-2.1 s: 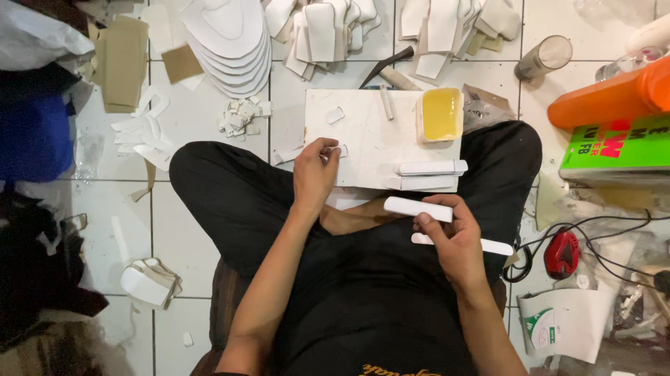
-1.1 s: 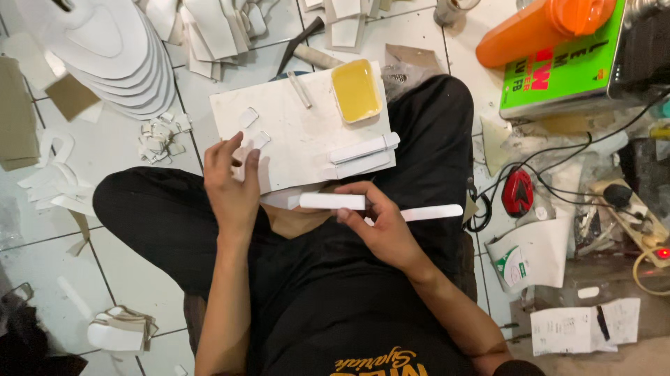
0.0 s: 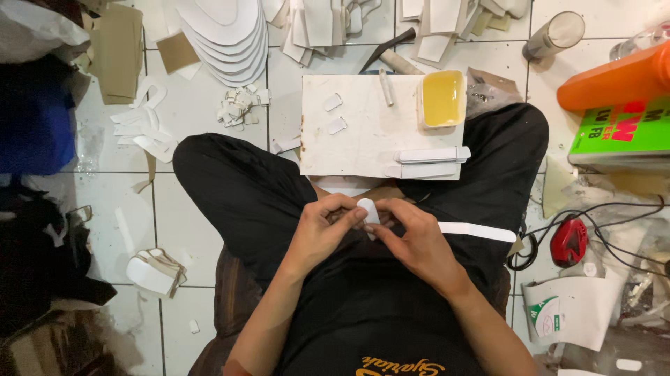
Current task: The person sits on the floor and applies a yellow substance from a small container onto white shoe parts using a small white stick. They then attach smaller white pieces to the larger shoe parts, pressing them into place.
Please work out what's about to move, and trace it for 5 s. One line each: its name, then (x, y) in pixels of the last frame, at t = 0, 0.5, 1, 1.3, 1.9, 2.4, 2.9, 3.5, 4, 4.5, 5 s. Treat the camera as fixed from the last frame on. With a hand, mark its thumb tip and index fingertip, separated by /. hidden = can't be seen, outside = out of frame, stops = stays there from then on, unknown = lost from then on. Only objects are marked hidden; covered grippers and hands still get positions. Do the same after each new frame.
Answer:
stack of short white strips: (368, 212) (509, 215) (509, 232) (477, 243) (421, 246) (480, 254) (429, 221) (444, 225) (455, 220) (456, 208) (446, 215)
long white strip: (471, 230) (471, 230) (471, 230) (471, 230) (471, 230) (471, 230) (453, 231) (436, 231) (458, 237) (463, 219) (469, 221)
left hand: (366, 219)/(365, 214) (395, 232)/(398, 224) (468, 271)/(465, 215) (462, 235)/(465, 233) (418, 242)/(419, 252) (453, 317)/(453, 260) (434, 231)/(433, 234) (429, 244)/(432, 224) (443, 240)/(443, 228) (445, 232)/(442, 215) (421, 213)/(407, 196)
right hand: (369, 234)/(372, 214) (516, 224)/(515, 208) (492, 242)/(499, 219) (461, 255)/(474, 233) (418, 259)/(421, 257) (440, 250)/(444, 238) (461, 252)/(449, 238) (461, 241)/(460, 226) (473, 241)/(461, 219) (495, 225)/(478, 208) (492, 246)/(478, 227)

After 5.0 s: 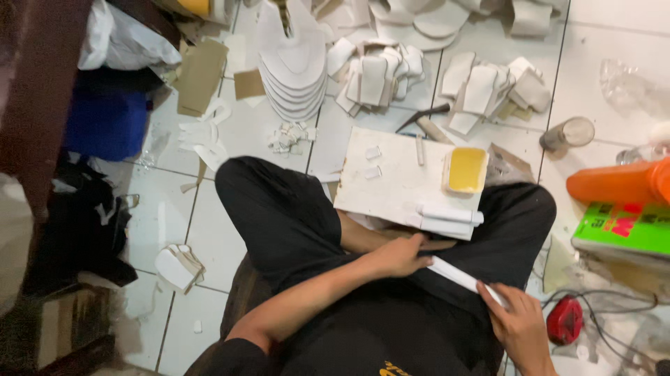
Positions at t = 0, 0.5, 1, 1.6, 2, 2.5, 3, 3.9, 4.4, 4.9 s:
white glue applicator stick: (420, 150) (420, 150) (455, 153) (512, 156) (486, 173) (472, 178) (477, 193) (494, 201) (493, 256) (438, 267)
white shoe upper: (292, 47) (292, 47) (297, 50) outside (293, 157) (342, 225) (335, 217) (349, 232) (377, 233) (381, 243)
left hand: (433, 267)/(423, 250) (310, 46)/(267, 51) (301, 48)/(251, 56) outside (264, 153)/(294, 130) (309, 206)/(351, 192) (304, 208)/(344, 181) (322, 208)/(366, 197) (367, 235)/(384, 221) (377, 251)/(397, 240)
right hand: (491, 311)/(481, 291) (473, 210)/(477, 207) (419, 162)/(426, 154) (526, 159)/(520, 159) (485, 182)/(489, 173) (465, 180)/(467, 173) (472, 197)/(481, 197) (497, 207)/(497, 209) (486, 266)/(499, 255) (432, 270)/(440, 269)

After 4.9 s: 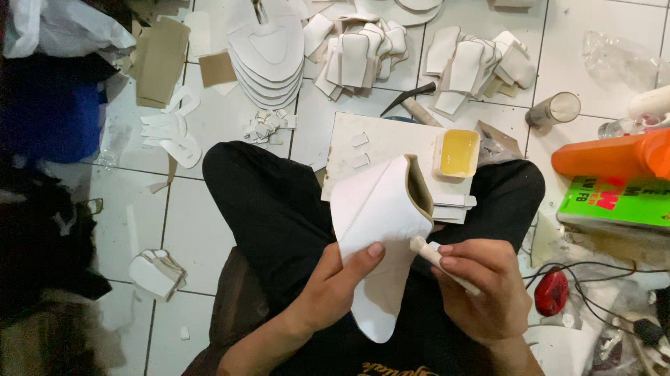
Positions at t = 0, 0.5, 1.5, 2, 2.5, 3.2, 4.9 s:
white glue applicator stick: (445, 265) (442, 259) (442, 251) (441, 249) (595, 315) (419, 265) hidden
white shoe upper: (379, 240) (379, 240) (380, 241) (378, 244) (375, 245) (372, 241) (385, 255)
left hand: (378, 254)/(398, 237) (381, 257)/(399, 241) (380, 255)/(398, 242) (376, 255)/(394, 244) (352, 221)/(370, 205) (360, 238)/(381, 233) (330, 216)/(365, 207)
right hand: (439, 270)/(450, 270) (438, 263)/(446, 258) (434, 252)/(443, 248) (433, 252)/(439, 245) (607, 336)/(602, 311) (410, 272)/(417, 263) outside

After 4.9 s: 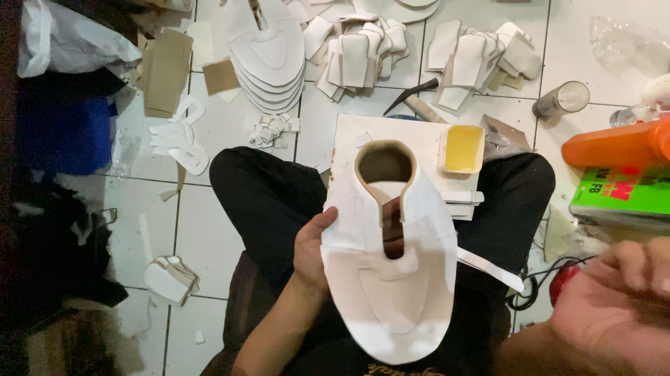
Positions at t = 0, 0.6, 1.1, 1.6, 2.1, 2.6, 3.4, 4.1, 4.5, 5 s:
white glue applicator stick: hidden (485, 185) (480, 221) (439, 262) (427, 255) (426, 253) (468, 262) (426, 247) (430, 249) (630, 269)
white shoe upper: (389, 256) (347, 254) (358, 173) (359, 191) (364, 192) (373, 192) (356, 193) (350, 194) (353, 196) (360, 193)
left hand: (334, 219)/(369, 209) (345, 215)/(377, 191) (371, 211)/(370, 176) (386, 250)/(401, 221) (386, 254)/(407, 234) (392, 255)/(411, 248) (367, 235)/(376, 205) (371, 238)/(384, 210) (371, 240)/(386, 215) (363, 227)/(371, 204)
right hand: outside (493, 204)/(493, 178) (483, 235)/(489, 219) (427, 266)/(438, 262) (418, 260)/(425, 251) (418, 256)/(422, 249) (461, 267)/(478, 268) (436, 257)/(428, 246) (447, 264)/(430, 250) (636, 269)/(634, 286)

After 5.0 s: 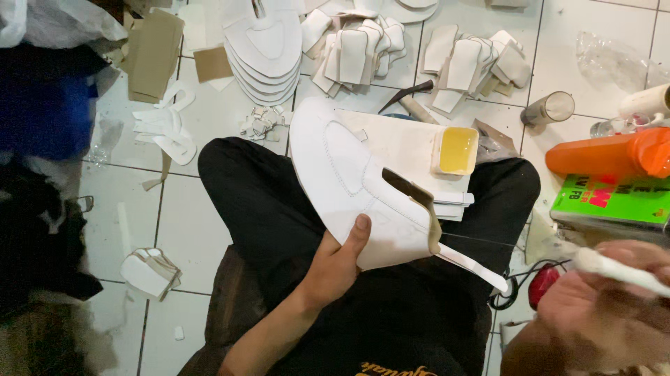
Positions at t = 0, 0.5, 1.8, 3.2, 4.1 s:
white glue applicator stick: (622, 273) (529, 252) (576, 270) (524, 218) (542, 210)
white shoe upper: (360, 190) (356, 186) (278, 154) (405, 12) (415, 33)
left hand: (363, 224)/(369, 201) (369, 224)/(373, 197) (293, 205)/(285, 164) (378, 12)/(381, 6) (262, 22)/(220, 37)
right hand: (628, 273)/(624, 290) (537, 262)/(562, 257) (612, 271)/(601, 243) (532, 225)/(532, 216) (548, 214)/(553, 206)

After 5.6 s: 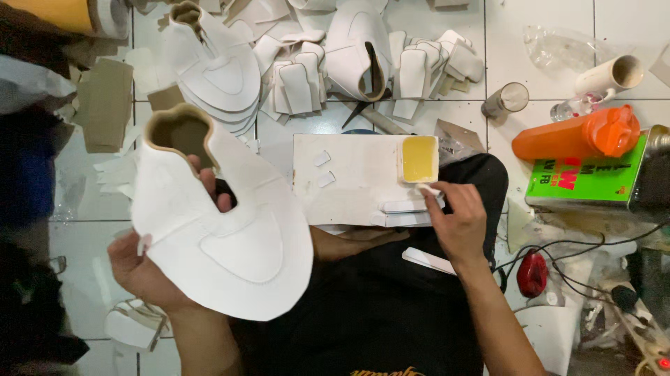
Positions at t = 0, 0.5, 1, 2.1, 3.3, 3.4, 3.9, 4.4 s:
white glue applicator stick: (430, 190) (432, 195) (571, 266) (402, 274) (515, 319) (443, 297) (383, 268) (379, 266)
white shoe upper: (222, 219) (273, 248) (334, 256) (349, 255) (351, 260) stops
left hand: (136, 245)/(182, 165) (216, 260)/(272, 206) (306, 255)/(324, 225) (345, 290)/(365, 275) (312, 248)/(336, 224) (314, 251)/(338, 228) (325, 257)/(345, 239) (325, 259)/(344, 237)
right hand: (426, 195)/(434, 191) (429, 197)/(437, 195) (563, 283)/(579, 263) (403, 283)/(412, 260) (507, 324)/(586, 281) (440, 328)/(494, 274) (387, 282)/(382, 260) (384, 285)/(378, 260)

